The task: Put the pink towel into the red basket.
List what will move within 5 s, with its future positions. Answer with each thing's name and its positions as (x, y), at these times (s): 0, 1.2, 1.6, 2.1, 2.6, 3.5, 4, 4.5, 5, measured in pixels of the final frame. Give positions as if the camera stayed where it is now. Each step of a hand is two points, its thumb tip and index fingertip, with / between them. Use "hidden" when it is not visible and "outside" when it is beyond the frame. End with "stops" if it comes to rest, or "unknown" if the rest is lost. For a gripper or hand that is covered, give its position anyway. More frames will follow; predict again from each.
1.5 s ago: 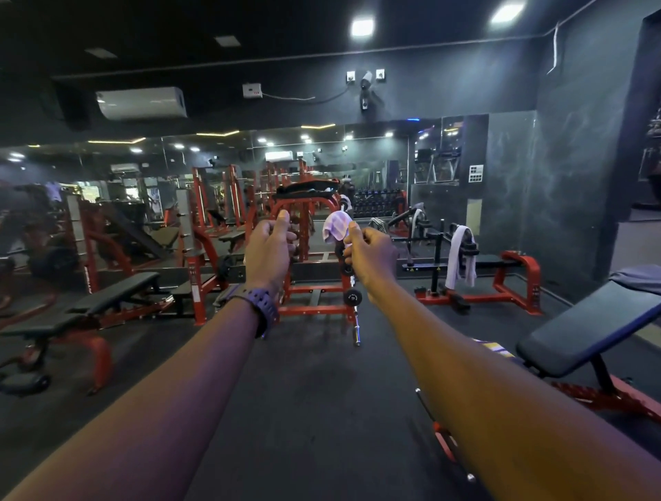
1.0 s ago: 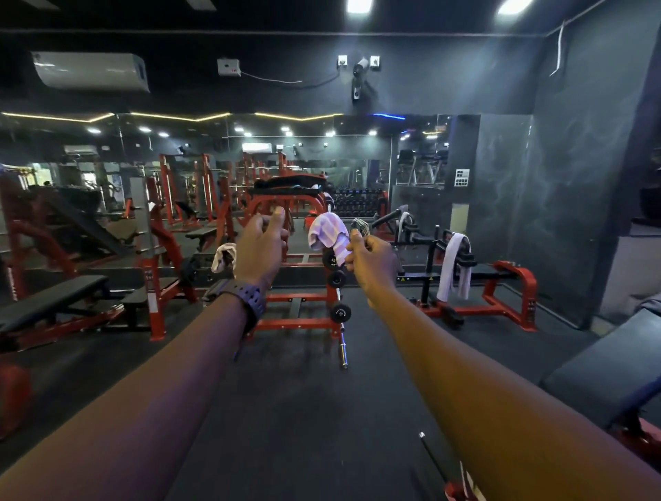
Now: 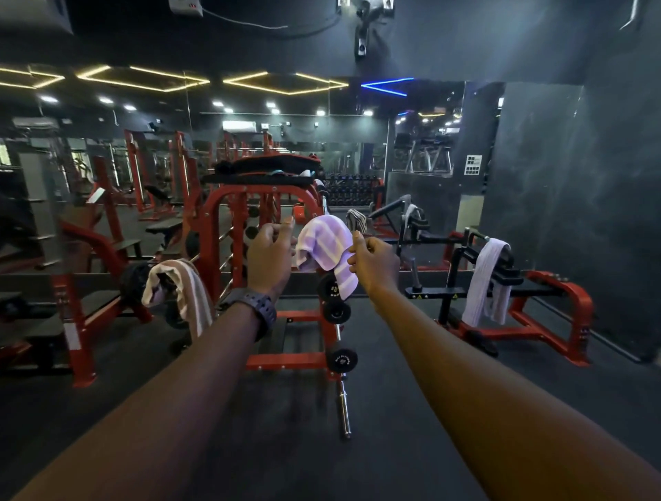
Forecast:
pink striped towel: (326, 248) (326, 248) (324, 246) (312, 216) (245, 258) (222, 264) (205, 253) (201, 252) (159, 223)
brown and white striped towel: (181, 291) (181, 291) (181, 291) (181, 291) (181, 291) (181, 291) (183, 297) (180, 292) (115, 260)
left hand: (288, 217)/(294, 235) (310, 191)/(312, 200) (311, 192)/(313, 201) (274, 187)/(276, 197) (193, 207)/(199, 217) (175, 226)/(178, 237) (170, 252)/(164, 254) (168, 254)/(167, 254) (101, 204)/(94, 212)
right hand: (357, 234)/(349, 255) (324, 205)/(327, 215) (313, 223)/(322, 221) (296, 200)/(297, 200) (234, 230)/(236, 231) (210, 237)/(215, 239) (194, 233)/(199, 236) (191, 231)/(197, 231) (144, 185)/(143, 189)

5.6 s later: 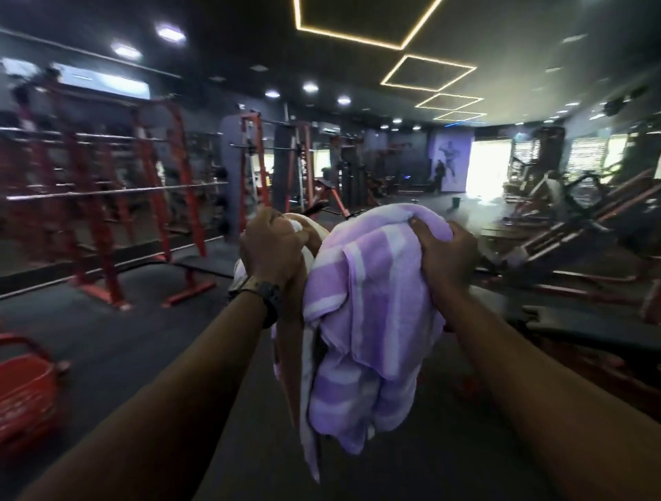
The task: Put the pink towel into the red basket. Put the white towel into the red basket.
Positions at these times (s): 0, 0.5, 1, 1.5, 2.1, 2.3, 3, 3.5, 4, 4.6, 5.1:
pink striped towel: (370, 315) (131, 309) (33, 276) (29, 256) (28, 249) (18, 252) outside (5, 338) (39, 389) (15, 349) hidden
brown and white striped towel: (292, 325) (39, 344) outside outside (1, 259) outside outside outside outside outside outside
left hand: (307, 229)/(287, 225) (34, 246)/(8, 244) outside outside outside outside outside outside (27, 395)/(18, 395) outside outside
right hand: (415, 216)/(422, 234) (158, 221)/(172, 235) (51, 219)/(65, 233) (42, 214)/(51, 223) (34, 227)/(39, 233) (25, 233)/(30, 241) outside (9, 334)/(16, 336) (31, 390)/(33, 383) outside outside

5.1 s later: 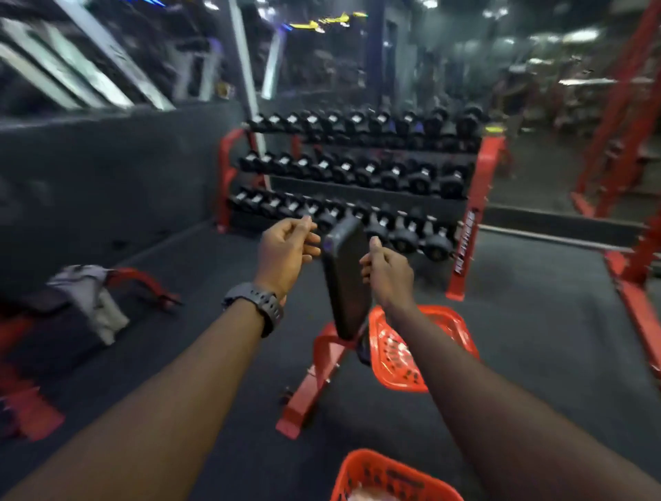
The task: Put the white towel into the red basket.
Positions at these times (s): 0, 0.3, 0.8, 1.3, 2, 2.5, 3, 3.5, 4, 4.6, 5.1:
white towel with black trim: (91, 296) (91, 296) (91, 296) (91, 296) (91, 296) (91, 296) (91, 296) (91, 296) (91, 296) (106, 289) (91, 252)
left hand: (300, 216)/(310, 231) outside/(23, 201) unknown
right hand: (371, 235)/(358, 265) (245, 180)/(236, 221) outside outside outside outside outside (30, 186)/(27, 197) (66, 230)/(62, 237) (71, 281)/(78, 273) (74, 227)/(76, 224)

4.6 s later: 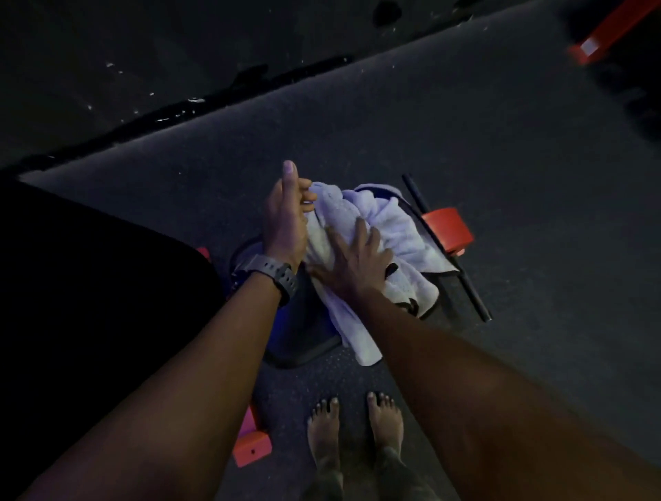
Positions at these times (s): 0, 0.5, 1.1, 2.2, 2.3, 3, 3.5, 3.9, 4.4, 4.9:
white towel with black trim: (372, 263) (423, 230) hidden hidden hidden hidden hidden hidden outside hidden
left hand: (284, 165)/(314, 187) outside unknown
right hand: (320, 262)/(334, 224) (460, 137)/(464, 100) unknown

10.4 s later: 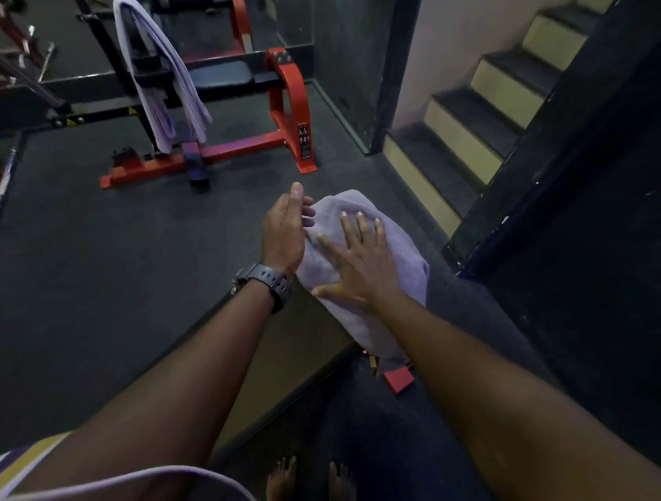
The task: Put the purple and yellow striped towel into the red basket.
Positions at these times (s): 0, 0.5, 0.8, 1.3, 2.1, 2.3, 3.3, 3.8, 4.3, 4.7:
plain gray towel: (367, 269) (303, 274) (69, 366) outside outside outside outside hidden hidden hidden
purple and yellow striped towel: (29, 458) (29, 458) (29, 458) (29, 458) (29, 458) (29, 458) outside hidden hidden hidden
left hand: (296, 184)/(314, 207) (109, 131)/(164, 165) outside unknown
right hand: (318, 274)/(326, 235) (246, 174)/(244, 175) outside unknown

